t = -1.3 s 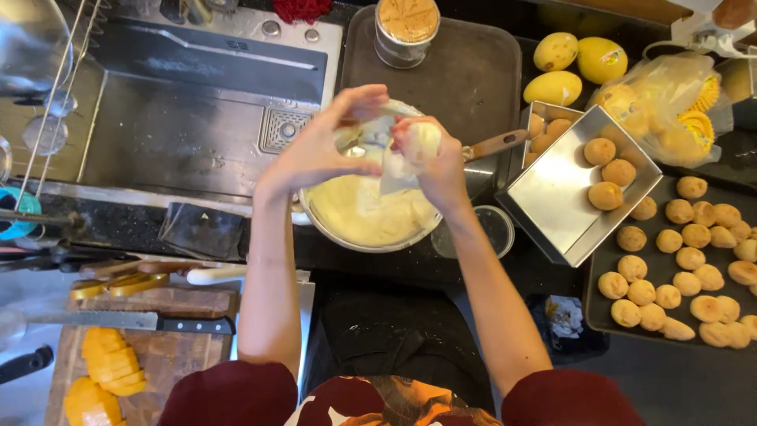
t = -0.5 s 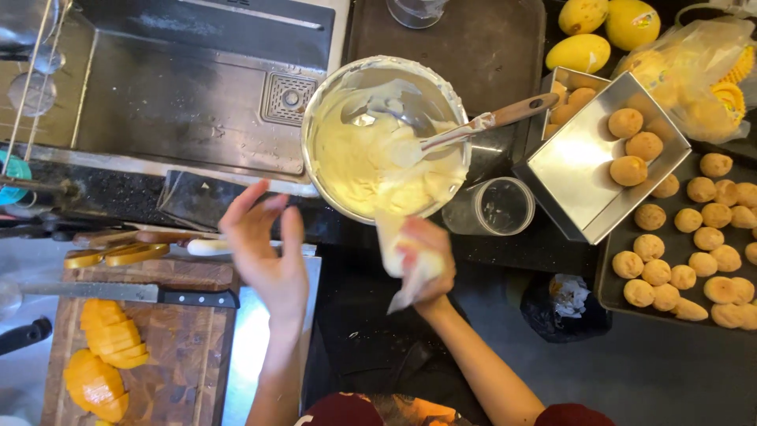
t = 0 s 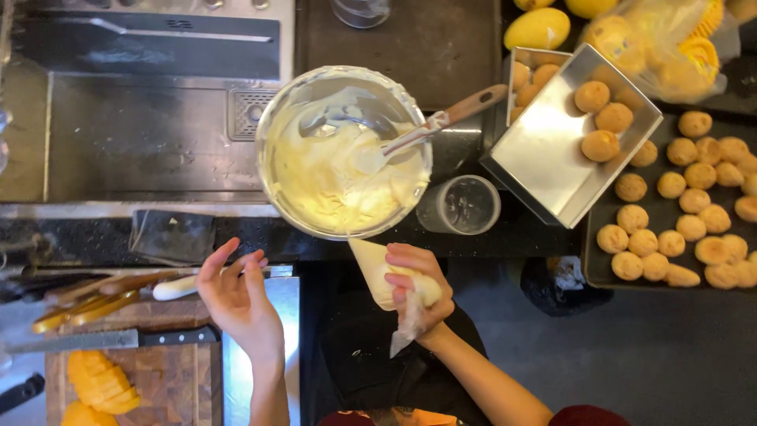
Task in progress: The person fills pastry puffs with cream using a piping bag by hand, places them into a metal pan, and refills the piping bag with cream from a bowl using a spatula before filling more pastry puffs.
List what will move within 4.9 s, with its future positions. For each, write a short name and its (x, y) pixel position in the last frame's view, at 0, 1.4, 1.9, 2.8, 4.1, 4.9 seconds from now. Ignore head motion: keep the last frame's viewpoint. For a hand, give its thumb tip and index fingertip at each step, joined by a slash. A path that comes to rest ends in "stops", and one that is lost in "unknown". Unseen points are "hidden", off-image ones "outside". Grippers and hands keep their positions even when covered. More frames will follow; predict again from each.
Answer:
cream-filled piping bag: (396, 284) outside outside outside outside outside
round pastry puff: (746, 273) (746, 273) (746, 273) outside outside outside
left hand: (250, 263)/(223, 249) (688, 182)/(692, 172) (709, 241)/(726, 225) outside outside outside
right hand: (397, 283)/(390, 273) outside outside outside outside outside

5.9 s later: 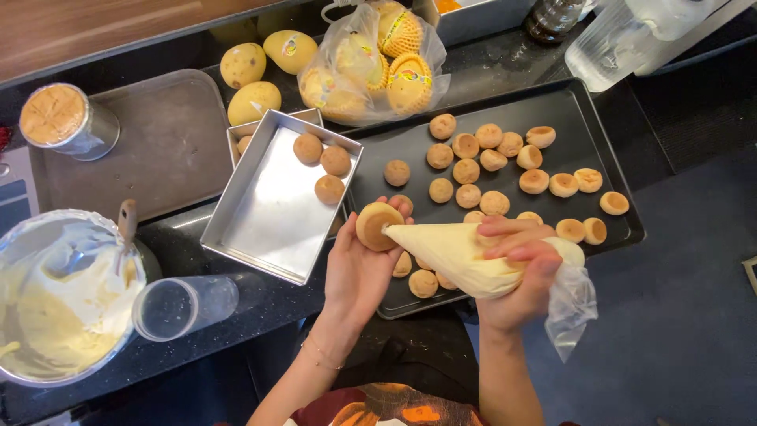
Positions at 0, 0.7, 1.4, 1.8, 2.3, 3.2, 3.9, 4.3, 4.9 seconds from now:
cream-filled piping bag: (479, 257) (589, 278) (698, 292) (694, 304) (720, 308) (542, 247) (489, 250) (493, 248) (469, 259)
round pastry puff: (378, 226) (280, 155) (303, 129) stops
round pastry puff: (529, 156) (529, 156) (529, 156) (543, 152) (560, 163) (423, 225) (383, 221) (382, 219) (372, 230)
left hand: (353, 215)/(384, 201) (280, 150)/(261, 154) (301, 143)/(292, 140) (531, 158)/(554, 146) (562, 179)/(565, 146) (409, 232)/(422, 219) (356, 223)/(386, 208) (352, 222)/(379, 200) (345, 211)/(378, 205)
right hand: (560, 264)/(514, 257) (697, 293)/(654, 284) outside (753, 308)/(741, 301) outside (673, 255)/(597, 244) (621, 241)/(548, 267) (625, 238)/(553, 263) (578, 265)/(519, 263)

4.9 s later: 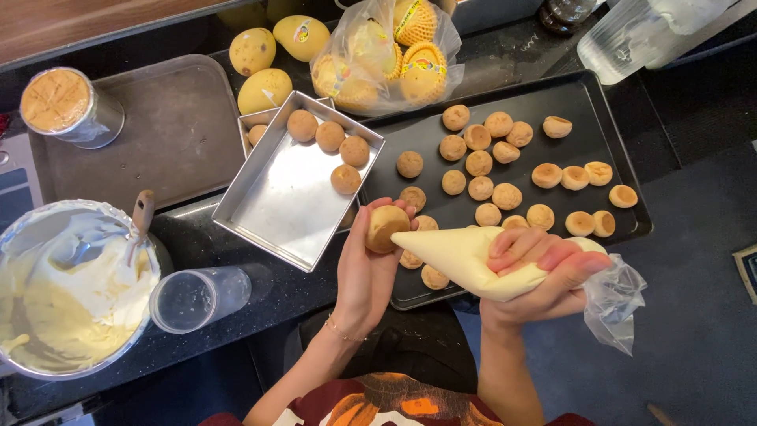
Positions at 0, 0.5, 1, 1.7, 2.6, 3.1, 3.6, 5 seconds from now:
cream-filled piping bag: (487, 259) (462, 242) (608, 257) (641, 245) (645, 271) (647, 278) (665, 283) (669, 296)
round pastry puff: (387, 228) (371, 215) (306, 156) (335, 159) stops
round pastry puff: (445, 248) (445, 248) (445, 248) (445, 248) (490, 238) (513, 255) (526, 255) (565, 252)
left hand: (359, 208)/(391, 202) (346, 206)/(374, 190) (309, 151)/(294, 146) (424, 232)/(430, 217) (479, 241)/(488, 229) (506, 258)/(510, 247) (519, 266)/(513, 241) (564, 257)/(563, 224)
right hand: (600, 267)/(537, 263) (550, 249)/(498, 241) (730, 260)/(685, 254) (705, 238)/(693, 234) outside/(726, 261) outside/(720, 273) outside/(742, 282) outside

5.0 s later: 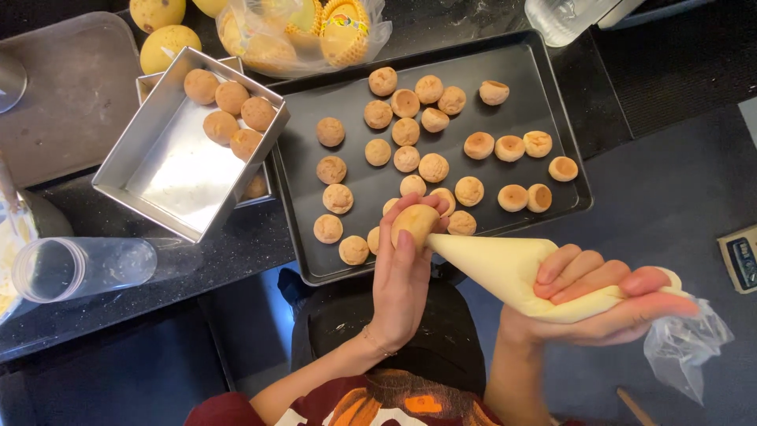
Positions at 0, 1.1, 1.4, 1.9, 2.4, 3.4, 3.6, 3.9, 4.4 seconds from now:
cream-filled piping bag: (530, 276) (496, 261) (458, 247) (473, 234) (385, 187) (426, 190) (421, 190) (437, 217) (480, 252)
round pastry puff: (415, 226) (394, 219) (364, 216) (149, 200) outside outside (113, 196) (198, 123) (214, 112)
left hand: (403, 230)/(418, 195) (359, 206)/(402, 192) (329, 201)/(380, 192) (113, 200)/(160, 170) outside outside (99, 208)/(112, 192) (209, 117)/(178, 118) (517, 115)/(574, 180)
right hand: (688, 318)/(615, 279) (620, 291)/(565, 258) (558, 244)/(525, 227) (571, 239)/(550, 219) (440, 168)/(420, 166) (493, 171)/(476, 164) (502, 166)/(484, 157) (518, 190)/(511, 174) (579, 213)/(540, 218)

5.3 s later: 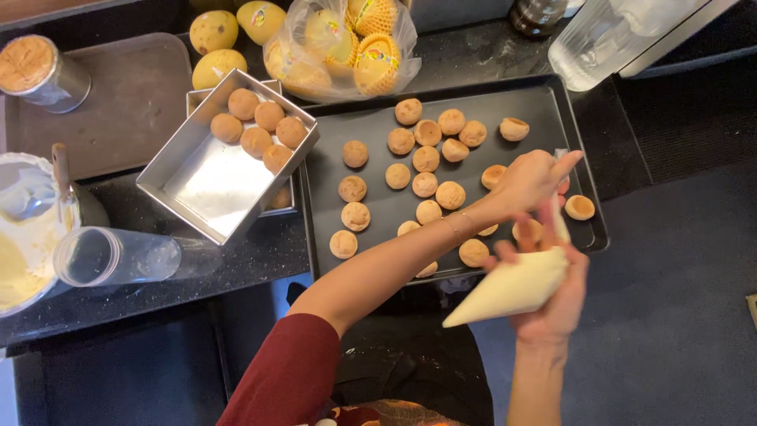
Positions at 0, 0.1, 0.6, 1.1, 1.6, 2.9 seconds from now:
cream-filled piping bag: (518, 285) (545, 286) (593, 274) (627, 302) (578, 231) (554, 259)
round pastry puff: (451, 122) (451, 122) (451, 122) (451, 113) (443, 196) (445, 229)
left hand: (585, 154)/(560, 193) (594, 175)/(574, 199) (680, 340)/(690, 296) (457, 124)/(454, 100) (432, 187)/(452, 183) (424, 228)/(445, 213)
right hand: (568, 244)/(546, 208) (601, 248)/(592, 200) (653, 257)/(639, 256) (689, 293)/(673, 291) (708, 248)/(642, 232) (662, 240)/(604, 265)

